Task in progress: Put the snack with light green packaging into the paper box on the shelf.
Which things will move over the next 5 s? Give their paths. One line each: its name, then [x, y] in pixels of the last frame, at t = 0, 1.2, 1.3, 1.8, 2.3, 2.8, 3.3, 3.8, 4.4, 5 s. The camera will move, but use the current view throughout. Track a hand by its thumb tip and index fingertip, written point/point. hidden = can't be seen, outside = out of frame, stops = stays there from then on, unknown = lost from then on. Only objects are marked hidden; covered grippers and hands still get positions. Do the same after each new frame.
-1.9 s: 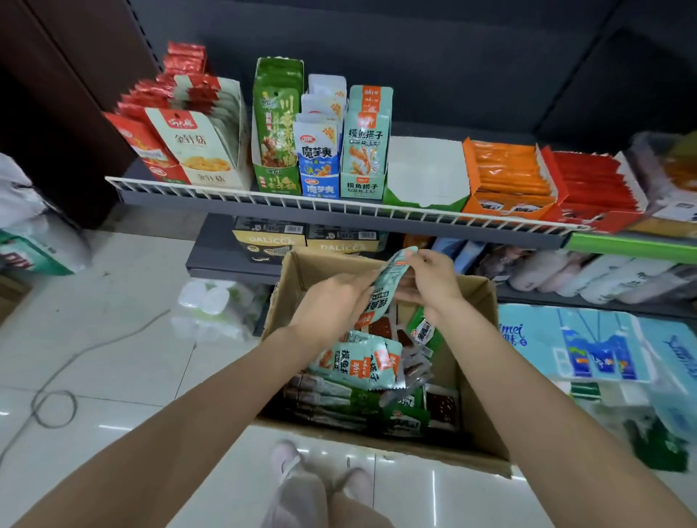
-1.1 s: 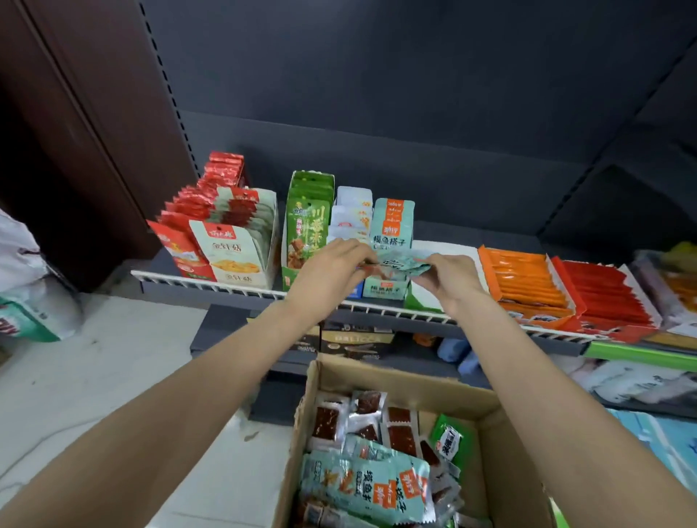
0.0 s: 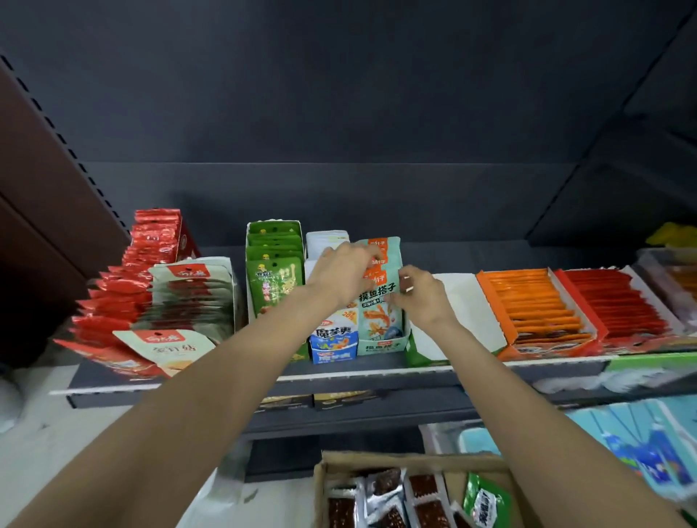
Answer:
light green snack packet: hidden outside outside [447, 498] [444, 391] [401, 285] [382, 293] [384, 311] [388, 320] [388, 320]
left hand: [375, 278]/[380, 251] outside outside [441, 501]/[422, 497] [457, 460]/[434, 381] [391, 288]/[387, 264] [359, 263]/[361, 256] [378, 269]/[380, 263] [403, 477]/[406, 454] outside
right hand: [387, 292]/[393, 278] outside outside [481, 458]/[474, 442] [467, 369]/[463, 365] [408, 306]/[412, 292] [385, 299]/[398, 288] [393, 282]/[393, 269] [436, 496]/[420, 481] outside

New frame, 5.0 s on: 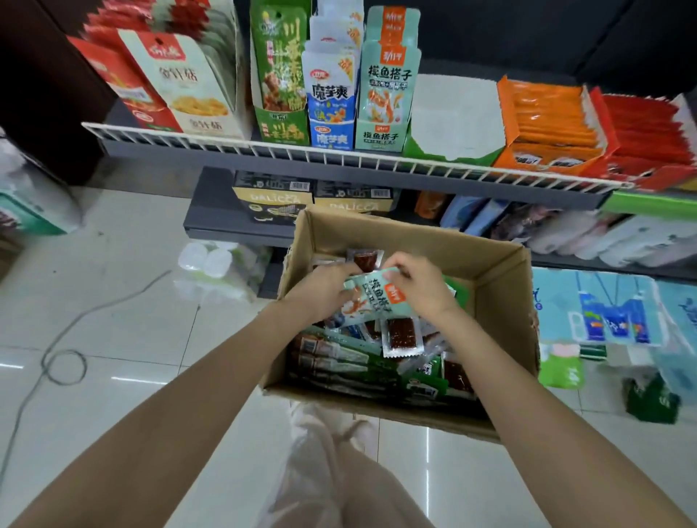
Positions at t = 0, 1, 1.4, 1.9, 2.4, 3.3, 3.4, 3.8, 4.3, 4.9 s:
light green snack packet: [387, 94] [388, 61] [380, 61] [372, 77] [379, 60] [386, 74] [387, 75] hidden hidden hidden
light green snack packet: [370, 298] [413, 93] [406, 75] [402, 67] [411, 60] [455, 28] [456, 30] [393, 68] [388, 85] [384, 100]
left hand: [357, 288]/[361, 274] [379, 21]/outside outside [363, 9]/[372, 5] outside outside outside [402, 9]/[397, 25] [400, 8]/[391, 41] [386, 46]/[390, 31]
right hand: [383, 271]/[381, 275] [423, 63]/[423, 51] [420, 33]/[419, 27] [419, 25]/[423, 29] [430, 26]/[434, 22] [464, 0]/outside outside [416, 37]/[410, 28] [412, 63]/[419, 53] [395, 78]/[416, 54]

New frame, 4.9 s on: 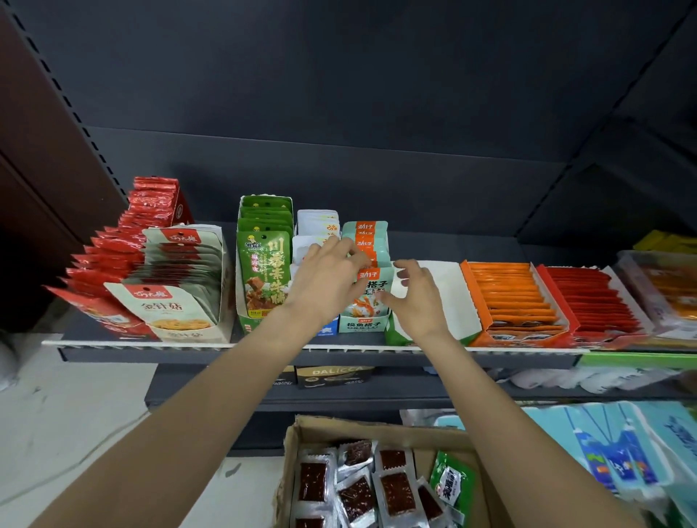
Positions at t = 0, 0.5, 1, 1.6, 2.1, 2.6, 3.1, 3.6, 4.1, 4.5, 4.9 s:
bunch of dark green snack packets: hidden outside outside outside [384, 438] [299, 305] [274, 241] [267, 281] stops
left hand: [367, 271]/[367, 254] [382, 469]/[381, 456] outside outside [358, 446]/[347, 453] [254, 307]/[253, 277] [246, 243]/[240, 233] [248, 242]/[256, 232] [315, 320]/[322, 312] outside outside
right hand: [376, 288]/[391, 264] [412, 483]/[402, 471] outside outside [393, 415]/[396, 398] [315, 283]/[309, 282] [277, 223]/[272, 217] [283, 243]/[272, 240] [351, 335]/[340, 326] outside outside

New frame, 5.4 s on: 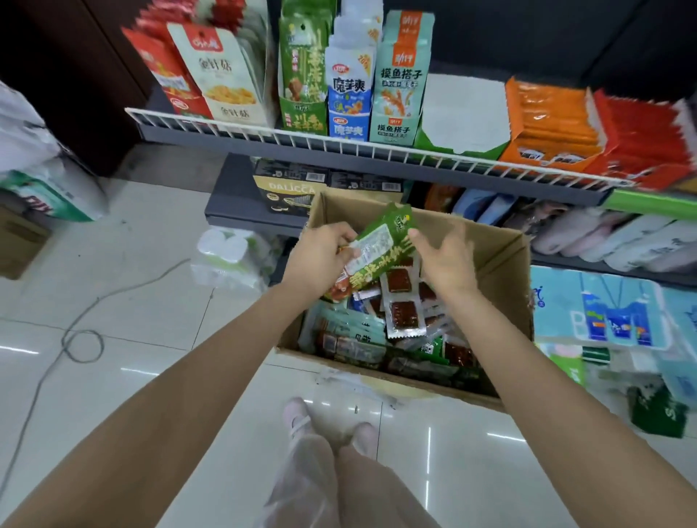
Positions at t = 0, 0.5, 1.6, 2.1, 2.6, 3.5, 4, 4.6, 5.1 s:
bunch of dark green snack packets: [372, 251] [355, 115] [313, 11] [307, 66] [303, 71] stops
bunch of light green snack packets: [348, 322] [348, 322] [348, 322] [348, 322] [348, 322] [348, 322] [358, 318] [391, 165] [410, 35]
left hand: [357, 247]/[354, 241] [326, 87]/[327, 59] outside [286, 10]/[298, 4] [295, 19]/[307, 2] [333, 306]/[340, 306] [334, 304]/[343, 295] [387, 151]/[365, 152] [373, 43]/[375, 24]
right hand: [410, 226]/[433, 220] [368, 99]/[366, 100] outside [307, 23]/[307, 10] [348, 13]/[338, 6] [384, 316]/[378, 307] [376, 313]/[370, 308] [398, 140]/[391, 161] [424, 27]/[416, 16]

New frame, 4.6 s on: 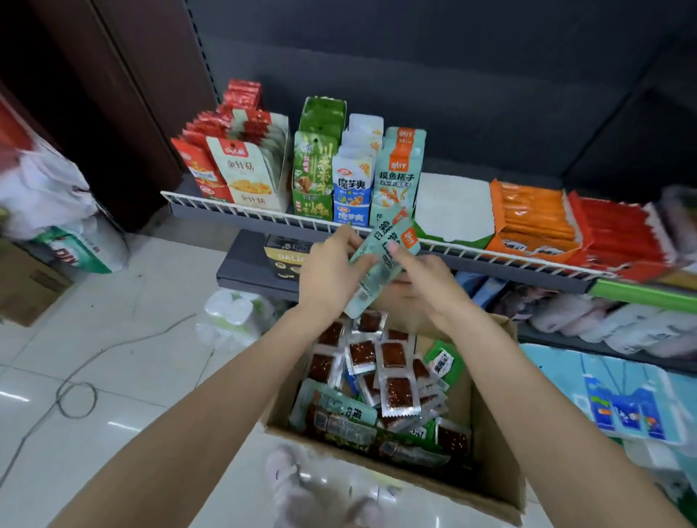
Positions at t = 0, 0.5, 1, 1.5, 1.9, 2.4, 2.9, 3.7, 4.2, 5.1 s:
bunch of light green snack packets: [381, 261] [399, 158] [424, 125] [445, 108] [434, 98] [420, 133] [408, 141] [401, 152] [401, 152] hidden
bunch of light green snack packets: [335, 405] [335, 405] [335, 405] [335, 405] [335, 405] [335, 405] [335, 405] [335, 405] [335, 405] [372, 382]
left hand: [378, 251]/[358, 251] [370, 164]/[372, 148] [395, 127]/[403, 122] [408, 143]/[408, 125] [394, 163]/[401, 150] [389, 167]/[399, 158] [387, 171]/[398, 162] [394, 160]/[400, 136] [384, 282]/[385, 274] [331, 369]/[345, 357]
right hand: [388, 242]/[382, 257] [411, 154]/[405, 146] [431, 116]/[435, 111] [454, 103]/[458, 97] [440, 98]/[445, 92] [420, 133]/[425, 124] [405, 145]/[414, 133] [419, 140]/[413, 136] [410, 299]/[399, 294] [388, 355]/[387, 361]

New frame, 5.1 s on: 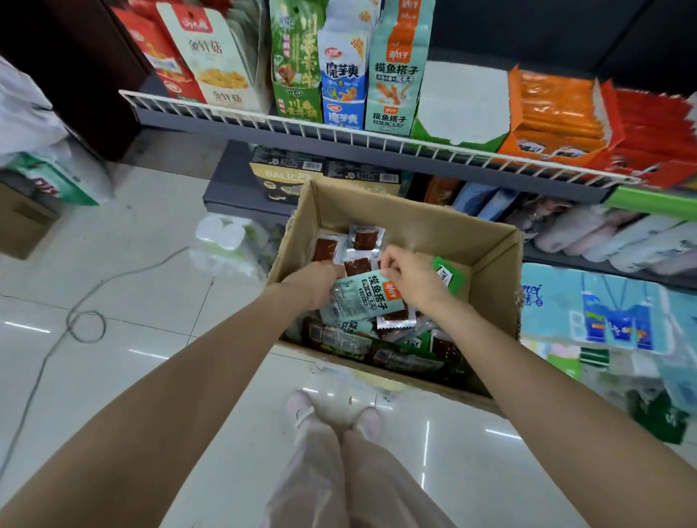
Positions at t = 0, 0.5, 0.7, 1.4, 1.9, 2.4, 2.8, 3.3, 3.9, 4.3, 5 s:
bunch of light green snack packets: [367, 296] [389, 300] [381, 276] [423, 31] outside outside outside [408, 34] [405, 28] [405, 28] hidden
dark green snack packet: [340, 341] [340, 341] [340, 341] [340, 341] [340, 341] [340, 341] [340, 341] [340, 341] [340, 341] [340, 341] [357, 297]
dark green snack packet: [406, 363] [406, 363] [406, 363] [406, 363] [406, 363] [406, 363] [406, 363] [406, 363] [406, 363] [406, 363] [416, 313]
left hand: [325, 287]/[339, 275] [319, 296]/[329, 296] [352, 253]/[354, 255] [389, 99]/[409, 66] [408, 51]/[402, 15] [396, 42]/[404, 30] [384, 57]/[403, 29] [383, 54]/[403, 23] [410, 72]/[410, 68] [382, 261]/[384, 253] [357, 289]/[354, 292]
right hand: [385, 270]/[383, 275] [417, 262]/[415, 272] [414, 242]/[414, 250] [425, 46]/[424, 49] outside outside outside [409, 30]/[399, 36] [449, 74]/[434, 72] [415, 266]/[408, 258] [415, 295]/[421, 304]

